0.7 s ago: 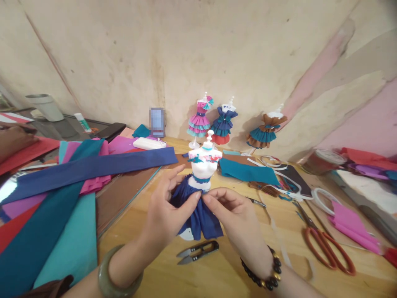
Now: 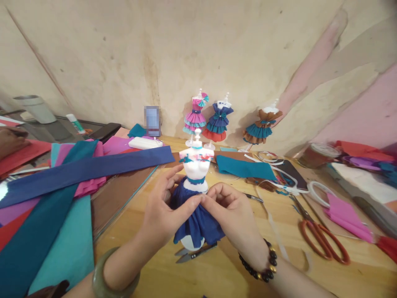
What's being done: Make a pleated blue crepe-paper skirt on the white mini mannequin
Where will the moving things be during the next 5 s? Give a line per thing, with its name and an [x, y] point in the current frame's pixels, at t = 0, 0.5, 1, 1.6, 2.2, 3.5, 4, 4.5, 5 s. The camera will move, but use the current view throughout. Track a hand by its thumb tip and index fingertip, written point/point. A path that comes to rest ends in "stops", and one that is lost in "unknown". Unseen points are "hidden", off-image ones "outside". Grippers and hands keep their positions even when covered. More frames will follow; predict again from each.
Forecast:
white mini mannequin with blue pleated skirt: [195, 192] [177, 182] [174, 182] [173, 182] [180, 192] [182, 190] [184, 194] stops
left hand: [198, 195]/[183, 169] [177, 171]/[163, 159] [173, 168]/[161, 159] [172, 169]/[161, 160] [181, 175]/[171, 164] [185, 178]/[173, 165] [186, 179]/[176, 168] stops
right hand: [196, 193]/[209, 204] [200, 197]/[203, 183] [187, 209]/[189, 192] [190, 210]/[182, 202] [194, 223]/[183, 218] [191, 212]/[187, 195] [189, 212]/[187, 196] [196, 205]/[193, 201] [198, 209]/[188, 200]

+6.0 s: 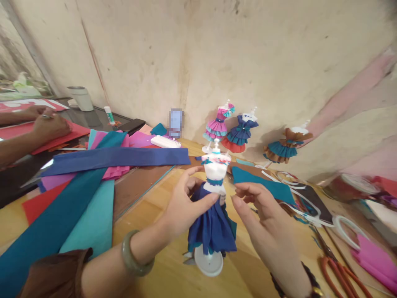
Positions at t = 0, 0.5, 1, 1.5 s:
white mini mannequin with blue pleated skirt: [213, 203] [229, 211] [252, 189] [238, 192]
left hand: [218, 194]/[204, 170] [211, 185]/[210, 171] [210, 181]/[212, 179] [208, 182]/[204, 182]
right hand: [235, 198]/[233, 190] [240, 193]/[232, 195] [268, 183]/[261, 174] [250, 189]/[246, 176]

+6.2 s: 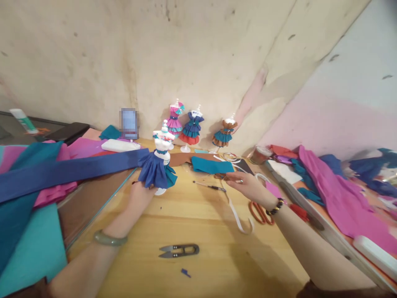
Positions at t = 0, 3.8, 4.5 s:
long blue crepe-paper strip: [68, 170] [17, 212] [118, 225]
left hand: [155, 185]/[155, 186] outside [66, 240]/[96, 220]
right hand: [226, 182]/[223, 179] [163, 224]/[160, 193] [191, 241]/[185, 229]

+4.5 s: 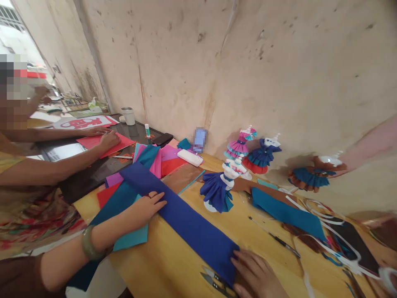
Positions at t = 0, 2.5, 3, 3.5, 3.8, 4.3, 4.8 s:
long blue crepe-paper strip: [177, 215] [171, 227] [170, 222] [176, 205] [180, 210] [181, 208] [179, 204]
left hand: [152, 207]/[166, 203] [138, 187]/[140, 181] [131, 172]/[129, 170] [144, 146]/[141, 145] [164, 155]/[164, 150] [186, 217]/[189, 199] [198, 265]/[207, 242]

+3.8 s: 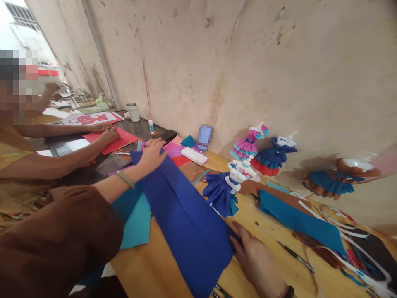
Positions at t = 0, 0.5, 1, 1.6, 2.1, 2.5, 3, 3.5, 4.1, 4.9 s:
long blue crepe-paper strip: [181, 211] [182, 209] [179, 206] [183, 197] stops
black thread snips: [221, 292] hidden hidden outside outside [244, 296] outside outside [241, 290] [232, 276]
left hand: [167, 153]/[166, 147] [187, 218]/[191, 199] [198, 270]/[208, 246] [208, 286]/[210, 277] [207, 281]/[204, 277] unknown

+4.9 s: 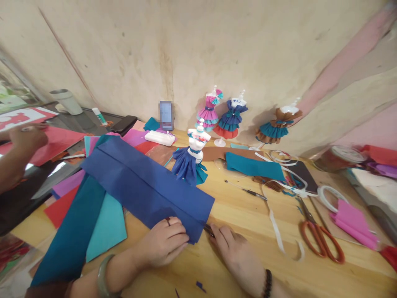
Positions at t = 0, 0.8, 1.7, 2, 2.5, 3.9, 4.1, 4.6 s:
left hand: [185, 240]/[188, 242] [186, 241]/[188, 244] [185, 242]/[187, 246] [185, 242]/[188, 245] [185, 243]/[186, 248] stops

